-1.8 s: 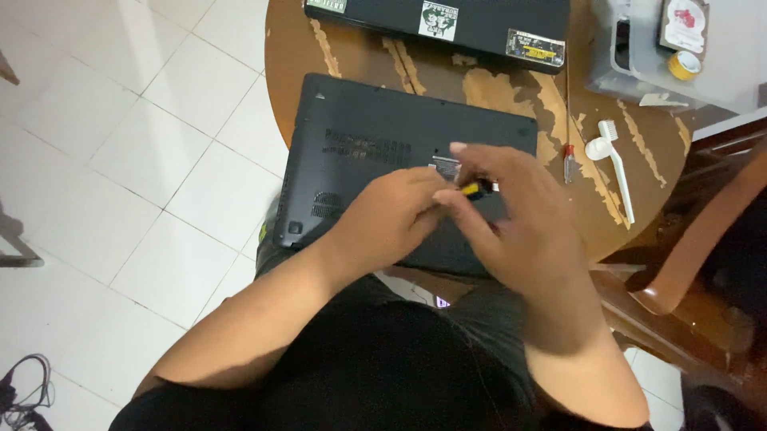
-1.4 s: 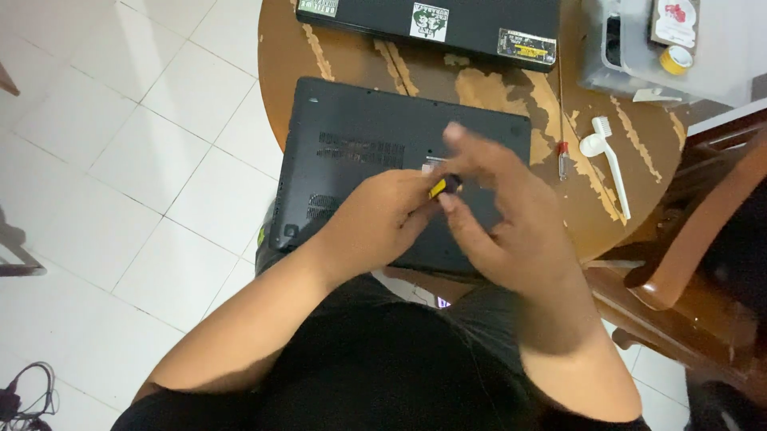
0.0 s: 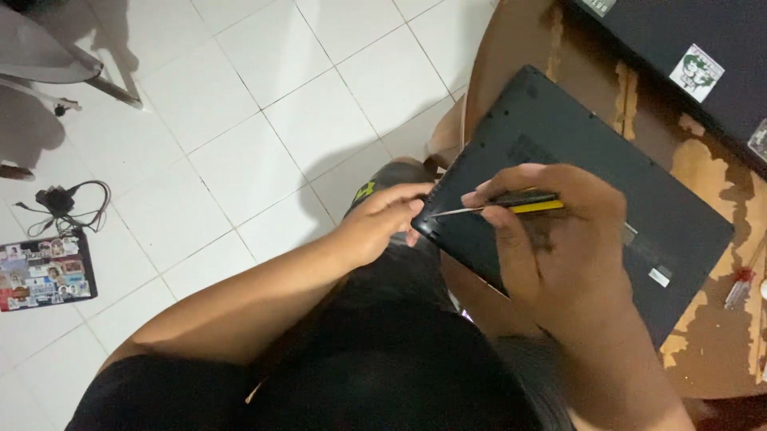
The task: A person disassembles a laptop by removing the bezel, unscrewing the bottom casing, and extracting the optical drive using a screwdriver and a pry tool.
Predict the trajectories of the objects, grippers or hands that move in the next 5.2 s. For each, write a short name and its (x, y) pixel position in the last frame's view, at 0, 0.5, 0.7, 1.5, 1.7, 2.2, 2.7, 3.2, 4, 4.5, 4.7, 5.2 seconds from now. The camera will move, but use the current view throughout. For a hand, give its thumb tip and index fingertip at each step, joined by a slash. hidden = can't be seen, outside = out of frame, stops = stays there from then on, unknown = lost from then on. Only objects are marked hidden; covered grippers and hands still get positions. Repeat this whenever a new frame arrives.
yellow and black screwdriver: (503, 205) (469, 209) (456, 211) (593, 236) (580, 242) (543, 250) (531, 251) (551, 254) (549, 117) (535, 121) (532, 131) (552, 126)
black laptop with vented bottom casing: (573, 225) (565, 209) (564, 209) (569, 214) (574, 212) (576, 211) (579, 212) (575, 213) (559, 205) (559, 202) (559, 204) (563, 211)
left hand: (420, 204)/(443, 191) (420, 205)/(448, 189) (421, 204)/(451, 190) (423, 213)/(448, 185) (423, 213)/(446, 185) (422, 212)/(444, 186) (424, 214)/(447, 191) (426, 217)/(445, 199) (432, 209)/(404, 224) stops
right hand: (496, 208)/(516, 175) (491, 217)/(478, 204) (489, 221)/(465, 207) (592, 241)/(643, 211) (576, 245)/(615, 219) (550, 256)/(546, 229) (522, 267)/(538, 233) (545, 259)/(544, 230) (555, 121)/(601, 91) (527, 128)/(576, 87) (517, 135)/(563, 103) (562, 125)/(598, 94)

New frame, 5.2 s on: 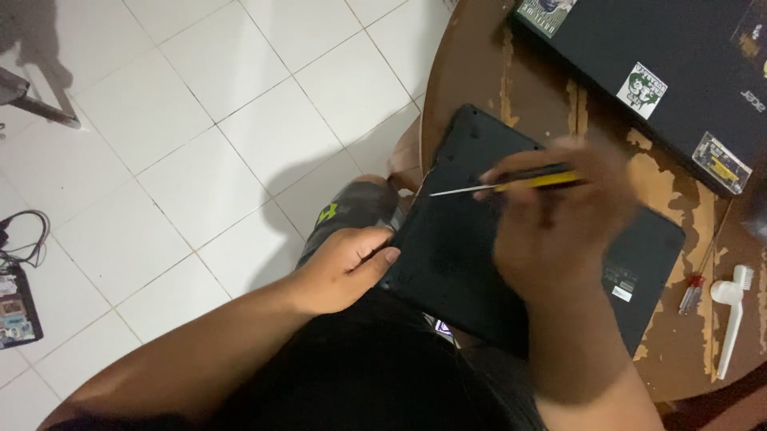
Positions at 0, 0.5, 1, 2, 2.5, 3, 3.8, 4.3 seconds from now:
yellow and black screwdriver: (509, 183) (529, 145) (515, 142) (565, 85) (568, 74) (697, 130) (652, 125) (638, 127)
right hand: (520, 183)/(554, 152) (545, 142)/(574, 114) (531, 138)/(538, 120) (571, 88)/(623, 40) (563, 82)/(647, 30) (700, 130)/outside (650, 130)/(718, 82) (631, 132)/(693, 83)

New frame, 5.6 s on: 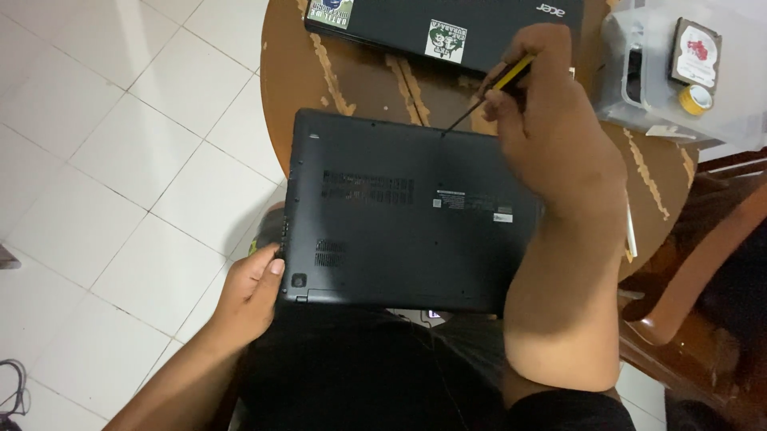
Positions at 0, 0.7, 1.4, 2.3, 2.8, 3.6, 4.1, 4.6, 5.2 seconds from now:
yellow and black screwdriver: (494, 89) (507, 153) (505, 166) (628, 128) (608, 125) (644, 186) (626, 188) (610, 185) (597, 178)
left hand: (282, 259)/(294, 277) (281, 259)/(294, 278) (280, 259)/(291, 282) (274, 257)/(297, 259) (273, 256)/(294, 259) (275, 255)/(296, 243) (274, 256)/(296, 245) (283, 256)/(302, 258) (282, 251)/(300, 253)
right hand: (503, 91)/(512, 60) (512, 159)/(528, 130) (517, 175)/(535, 144) (639, 134)/(670, 98) (613, 131)/(635, 94) (659, 184)/(688, 160) (641, 187)/(662, 165) (622, 184)/(650, 154) (622, 181)/(629, 142)

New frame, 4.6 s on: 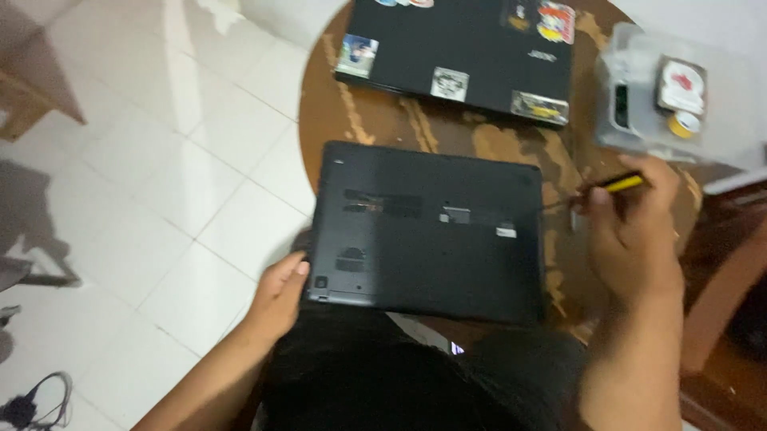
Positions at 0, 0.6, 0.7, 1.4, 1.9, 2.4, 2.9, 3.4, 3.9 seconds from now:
yellow and black screwdriver: (596, 193) (583, 187) (592, 183) (641, 200) (538, 298) (510, 298) (601, 297) (633, 325) (600, 331)
black laptop with vented bottom casing: (427, 232) (430, 230) (425, 231) (411, 225) (415, 226) (412, 227) (410, 225) (413, 217) (412, 217)
left hand: (307, 263)/(323, 267) (306, 258)/(322, 263) (305, 260)/(317, 258) (293, 261)/(305, 266) (294, 266)/(308, 266) (295, 265)/(310, 271) (293, 261)/(308, 270) (292, 254)/(308, 253) (292, 255)/(306, 260)
right hand: (607, 192)/(627, 163) (606, 189)/(608, 154) (602, 190)/(608, 153) (626, 200)/(694, 162) (537, 305)/(571, 279) (523, 303)/(526, 305) (589, 296)/(634, 278) (631, 328)/(675, 319) (615, 341)/(626, 330)

